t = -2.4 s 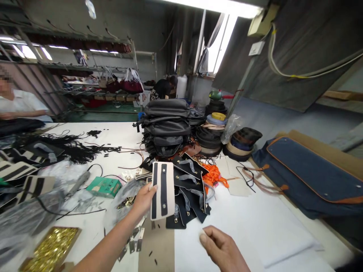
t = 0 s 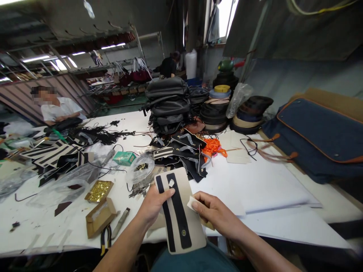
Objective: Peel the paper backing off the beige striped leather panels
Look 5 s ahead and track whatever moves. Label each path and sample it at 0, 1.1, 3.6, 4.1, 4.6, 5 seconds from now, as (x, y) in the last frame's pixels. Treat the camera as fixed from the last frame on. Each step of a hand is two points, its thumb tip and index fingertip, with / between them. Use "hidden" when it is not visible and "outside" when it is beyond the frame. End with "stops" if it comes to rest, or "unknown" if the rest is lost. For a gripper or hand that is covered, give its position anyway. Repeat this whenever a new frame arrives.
beige panel with black stripes: (180, 211) (185, 196) hidden hidden hidden hidden
beige panel with black stripes: (163, 153) (163, 153) (155, 150) (169, 200) (189, 221) (180, 222)
white paper tape strip: (192, 203) (198, 220) (190, 183) (171, 184) (186, 194) (196, 248)
left hand: (175, 189)/(174, 181) (192, 215)/(190, 211) (155, 153)/(154, 151) (161, 184)/(162, 176) (181, 193)/(180, 189) (174, 189)/(171, 189)
right hand: (192, 201)/(192, 209) (192, 218)/(204, 228) (185, 175)/(188, 184) (170, 180)/(175, 187) (184, 192)/(187, 200) (195, 236)/(198, 243)

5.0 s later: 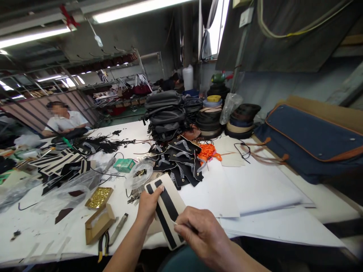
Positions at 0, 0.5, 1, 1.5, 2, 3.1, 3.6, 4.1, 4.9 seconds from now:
beige panel with black stripes: (167, 211) (172, 226) (162, 230) (163, 215) (164, 203) hidden hidden hidden hidden
beige panel with black stripes: hidden hidden hidden hidden hidden (167, 173) (167, 173) (172, 169) (171, 189)
white paper tape strip: (178, 229) (193, 232) (186, 248) (183, 241) (181, 228) (165, 209) (179, 203) (193, 200) (187, 189)
left hand: (166, 185)/(164, 187) (173, 221)/(171, 209) (173, 231)/(180, 235) (182, 237)/(182, 229) (180, 223)/(179, 218) unknown
right hand: (178, 218)/(180, 226) (192, 231)/(191, 229) (187, 246)/(188, 249) (183, 235)/(188, 238) (182, 227)/(189, 231) (163, 208)/(163, 213) (172, 193)/(174, 197) (190, 189)/(195, 202) (184, 181)/(186, 190)

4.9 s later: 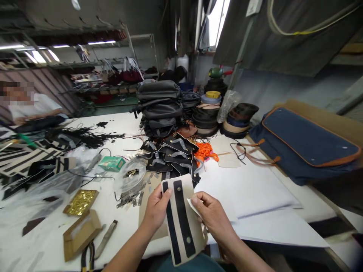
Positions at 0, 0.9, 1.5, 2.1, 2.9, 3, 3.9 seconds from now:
beige panel with black stripes: (183, 219) (209, 254) (212, 262) (202, 254) (189, 256) (189, 260) (194, 235)
white paper tape strip: (194, 206) (193, 203) (197, 207) (198, 213) (201, 242) (201, 245) (205, 249)
left hand: (171, 188)/(174, 186) (195, 208)/(191, 196) (196, 207)/(193, 200) (191, 208)/(189, 206) (174, 234)/(170, 220) (173, 238)/(170, 223) (188, 233)/(189, 223)
right hand: (191, 197)/(192, 205) (193, 199)/(197, 206) (197, 201)/(198, 208) (195, 211)/(206, 221) (197, 237)/(196, 246) (196, 241)/(198, 252) (205, 249)/(214, 257)

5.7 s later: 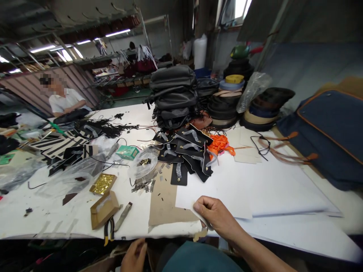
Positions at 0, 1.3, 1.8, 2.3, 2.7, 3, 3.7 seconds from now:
beige panel with black stripes: (179, 174) hidden (178, 236) outside hidden hidden hidden
white paper tape strip: (201, 217) (201, 237) (206, 214) (208, 239) (208, 233) (199, 229) (130, 228)
right hand: (193, 203)/(198, 214) (198, 237)/(199, 241) (203, 206)/(201, 209) (197, 216)/(197, 216) (204, 231)/(196, 227) (196, 235)/(195, 222) (122, 229)/(140, 226)

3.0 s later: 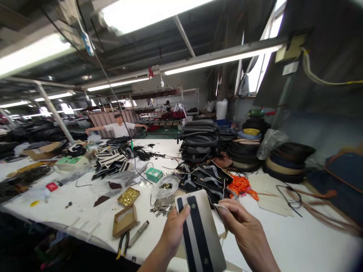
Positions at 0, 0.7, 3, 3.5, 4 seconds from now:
beige panel with black stripes: (200, 233) (155, 218) (213, 232) (203, 205) (199, 195)
white paper tape strip: (220, 209) (174, 206) (225, 261) (220, 258) (210, 246)
left hand: (191, 204)/(196, 204) (168, 203)/(174, 201) (207, 248)/(206, 241) (199, 230)/(202, 232) (206, 235)/(203, 232)
right hand: (218, 207)/(217, 210) (171, 204)/(179, 209) (219, 247)/(220, 259) (213, 243)/(217, 256) (206, 234)/(213, 249)

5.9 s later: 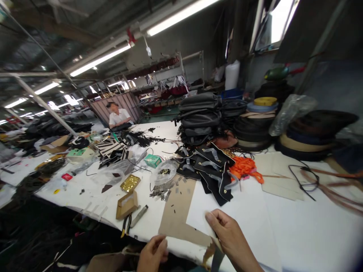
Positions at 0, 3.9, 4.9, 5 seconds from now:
beige panel with black stripes: hidden (176, 223) (178, 250) (178, 251)
white paper tape strip: (214, 236) (178, 201) (181, 219) (181, 218)
left hand: (170, 232)/(168, 236) (172, 209)/(181, 215) (175, 218)/(179, 203) (179, 221)/(182, 210)
right hand: (206, 213)/(212, 228) (177, 197)/(182, 209) (181, 217)/(195, 234) (181, 216)/(194, 233)

